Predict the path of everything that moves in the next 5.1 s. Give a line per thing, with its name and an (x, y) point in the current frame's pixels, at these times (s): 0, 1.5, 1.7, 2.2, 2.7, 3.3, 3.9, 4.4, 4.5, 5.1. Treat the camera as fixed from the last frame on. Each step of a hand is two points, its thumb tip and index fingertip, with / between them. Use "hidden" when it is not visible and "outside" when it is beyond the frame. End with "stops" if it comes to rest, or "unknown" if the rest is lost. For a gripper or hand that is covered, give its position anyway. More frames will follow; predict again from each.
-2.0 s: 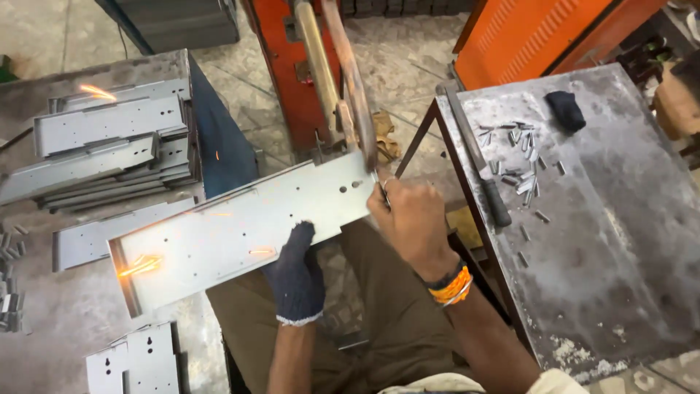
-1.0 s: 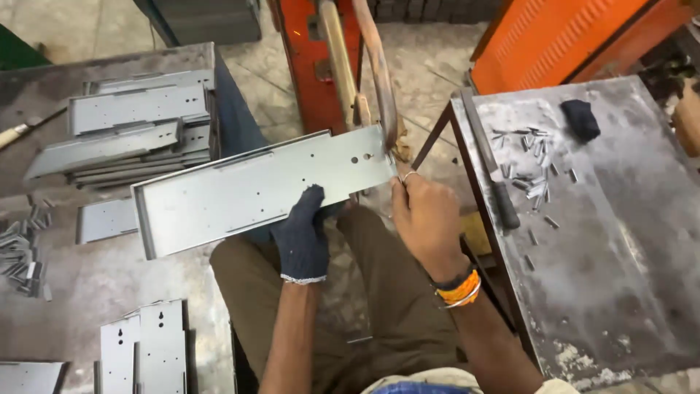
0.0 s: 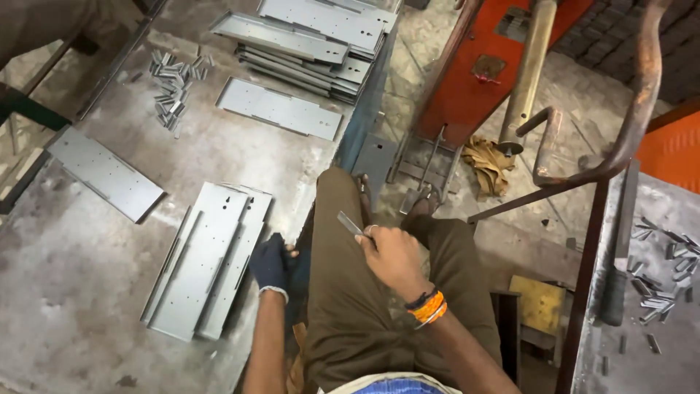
grey flanged metal plate: (279, 108) (317, 117) (358, 152) (509, 263) (528, 269) (569, 275) (495, 251) (518, 252) (525, 253) (548, 269)
small flat metal strip: (351, 225) (448, 208) (508, 240) (673, 392) (657, 385) (590, 315) (605, 289) (576, 307) stops
small metal hinge sleeve: (605, 364) (605, 364) (605, 364) (621, 369) (635, 373) (574, 326) (506, 273) hidden hidden hidden
left hand: (279, 235)/(282, 242) (319, 142)/(316, 135) (341, 173)/(341, 171) (469, 279)/(476, 266) (475, 288)/(496, 276) (510, 293)/(531, 285) (471, 290)/(495, 280) (487, 302)/(504, 294) (486, 300)/(510, 293) (507, 295)/(509, 285)
right hand: (359, 237)/(366, 237) (455, 221)/(446, 222) (515, 254)/(512, 246) (655, 380)/(657, 388) (641, 376)/(653, 389) (580, 315)/(583, 307) (618, 302)/(612, 305) (582, 317)/(585, 305) (579, 322)/(587, 308) (572, 314)/(581, 309)

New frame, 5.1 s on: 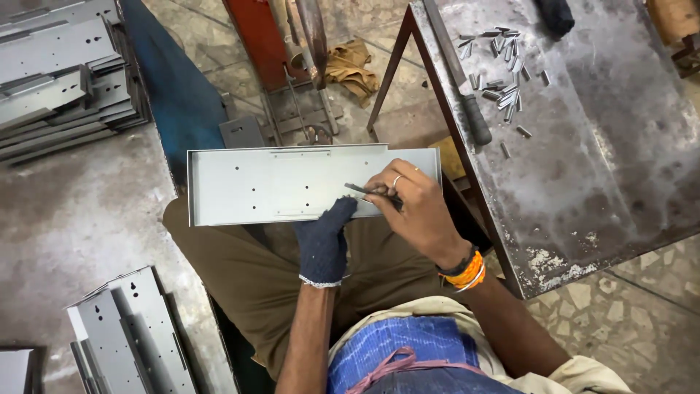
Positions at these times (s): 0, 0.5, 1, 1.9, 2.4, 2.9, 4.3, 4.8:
grey flanged metal plate: (310, 184) (306, 188) (295, 199) (254, 184) (177, 163) (165, 155) (151, 119) (129, 138)
small flat metal strip: (364, 190) (357, 193) (350, 188) (407, 144) (358, 123) (342, 109) (337, 101) (326, 114)
left hand: (344, 208)/(341, 198) (345, 207)/(341, 197) (338, 210)/(343, 196) (307, 214)/(311, 196) (264, 190)/(267, 169) (262, 189)/(260, 159) (241, 142)/(241, 128) (243, 175)/(238, 148)
right hand: (370, 197)/(371, 188) (365, 204)/(365, 192) (364, 195)/(360, 185) (401, 141)/(406, 119) (350, 119)/(352, 98) (333, 107)/(337, 86) (331, 109)/(330, 84) (314, 121)/(318, 94)

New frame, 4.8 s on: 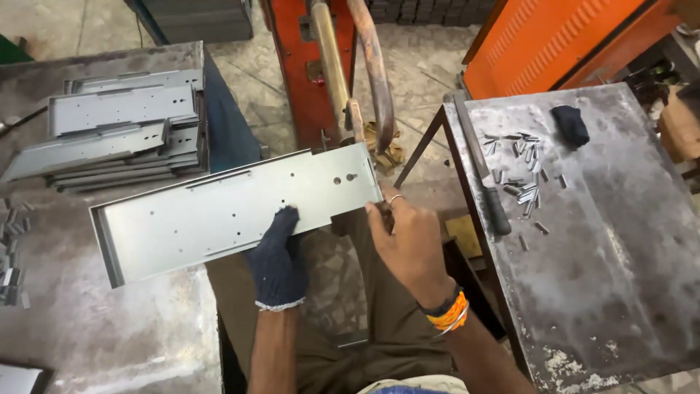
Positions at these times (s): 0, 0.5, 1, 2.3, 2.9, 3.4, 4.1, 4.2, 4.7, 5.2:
grey flanged metal plate: (235, 212) (155, 370) (107, 379) stops
grey flanged metal plate: (85, 150) (85, 150) (85, 150) (141, 213) (119, 217) (295, 235) (398, 239) (402, 233) (409, 240) (352, 252)
small flat metal strip: (382, 200) (265, 267) (242, 255) (328, 249) (338, 239) (432, 245) (553, 247) (558, 243) (445, 252) (429, 230)
small metal hinge sleeve: (523, 242) (523, 242) (523, 242) (523, 242) (523, 242) (537, 242) (551, 243) (552, 238) hidden hidden
left hand: (292, 236)/(294, 212) (211, 319)/(192, 321) (205, 355)/(209, 350) (170, 232)/(175, 237) (166, 233)/(153, 227) (302, 241)/(302, 232) (389, 252)/(387, 241) (394, 261)/(393, 245) (419, 261)/(415, 234) (381, 260)/(372, 248)
right hand: (370, 204)/(377, 182) (278, 279)/(295, 277) (258, 261)/(254, 256) (338, 257)/(336, 254) (347, 250)/(345, 245) (436, 260)/(434, 248) (543, 245)/(556, 251) (546, 244)/(555, 246) (451, 253)/(451, 241) (442, 235)/(436, 226)

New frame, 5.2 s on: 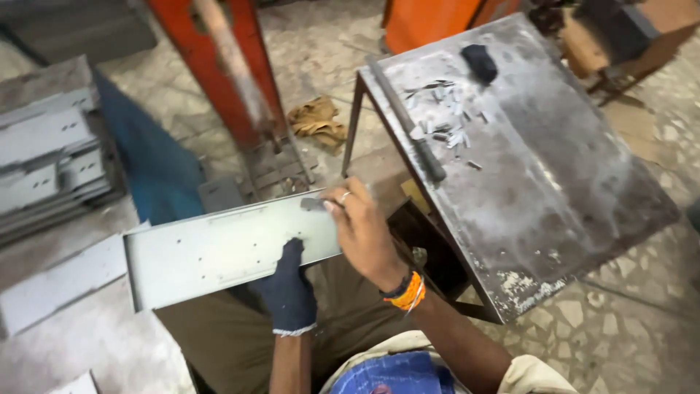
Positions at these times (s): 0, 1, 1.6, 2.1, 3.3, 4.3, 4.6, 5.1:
grey flanged metal plate: (235, 250) (198, 274) (167, 271) (135, 259) (104, 223) outside outside outside
small flat metal strip: (314, 205) (334, 213) (316, 199) (294, 180) (283, 166) (217, 298) (198, 335) (202, 311)
left hand: (294, 246)/(284, 237) (271, 283)/(265, 256) (253, 267)/(243, 255) (237, 250)/(236, 228) (214, 223)/(209, 194) (157, 312)/(144, 308) outside (128, 295)/(141, 294)
right hand: (327, 206)/(321, 199) (324, 202)/(333, 176) (306, 193)/(310, 179) (283, 174)/(287, 160) (272, 166)/(296, 177) (230, 275)/(246, 272) (215, 343)/(230, 334) (214, 320)/(233, 314)

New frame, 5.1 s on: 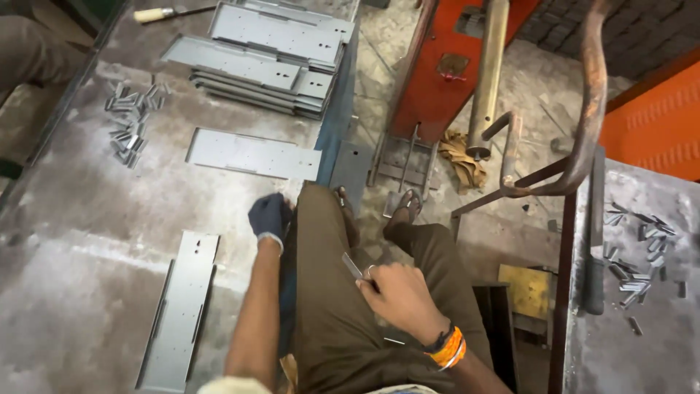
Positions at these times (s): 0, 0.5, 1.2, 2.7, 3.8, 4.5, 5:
grey flanged metal plate: (254, 155) (266, 141) (633, 305) outside hidden hidden hidden
small flat metal strip: (353, 268) (391, 226) (535, 261) (637, 365) (544, 324) (530, 304) (604, 325)
left hand: (279, 194)/(285, 200) (270, 164)/(276, 165) (391, 235)/(395, 229) (459, 287)/(463, 278) (507, 307)/(497, 286) (496, 307)/(486, 285) (472, 298)/(476, 285)
right hand: (359, 284)/(373, 291) (394, 243)/(396, 250) (533, 272)/(532, 263) (631, 360)/(647, 370) (544, 335)/(556, 323) (539, 326)/(539, 305) (599, 310)/(613, 311)

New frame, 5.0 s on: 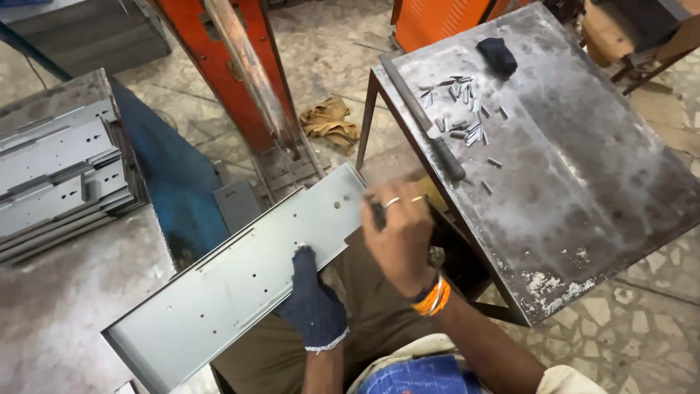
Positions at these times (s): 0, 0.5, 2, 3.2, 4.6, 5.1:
grey flanged metal plate: (241, 279) (223, 272) (158, 246) (115, 333) outside outside
grey flanged metal plate: (38, 208) (38, 208) (38, 208) (38, 208) outside (40, 240)
small flat metal strip: (374, 208) (355, 197) (308, 172) (260, 219) (205, 247) (222, 248)
left hand: (308, 258)/(301, 247) (294, 280)/(286, 253) (240, 247)/(238, 225) (199, 283)/(185, 278) (20, 219)/(38, 234) (99, 255)/(92, 247)
right hand: (365, 200)/(370, 195) (348, 196)/(353, 185) (297, 170)/(310, 172) (251, 222)/(271, 223) (219, 251)/(215, 249) (236, 252)/(234, 251)

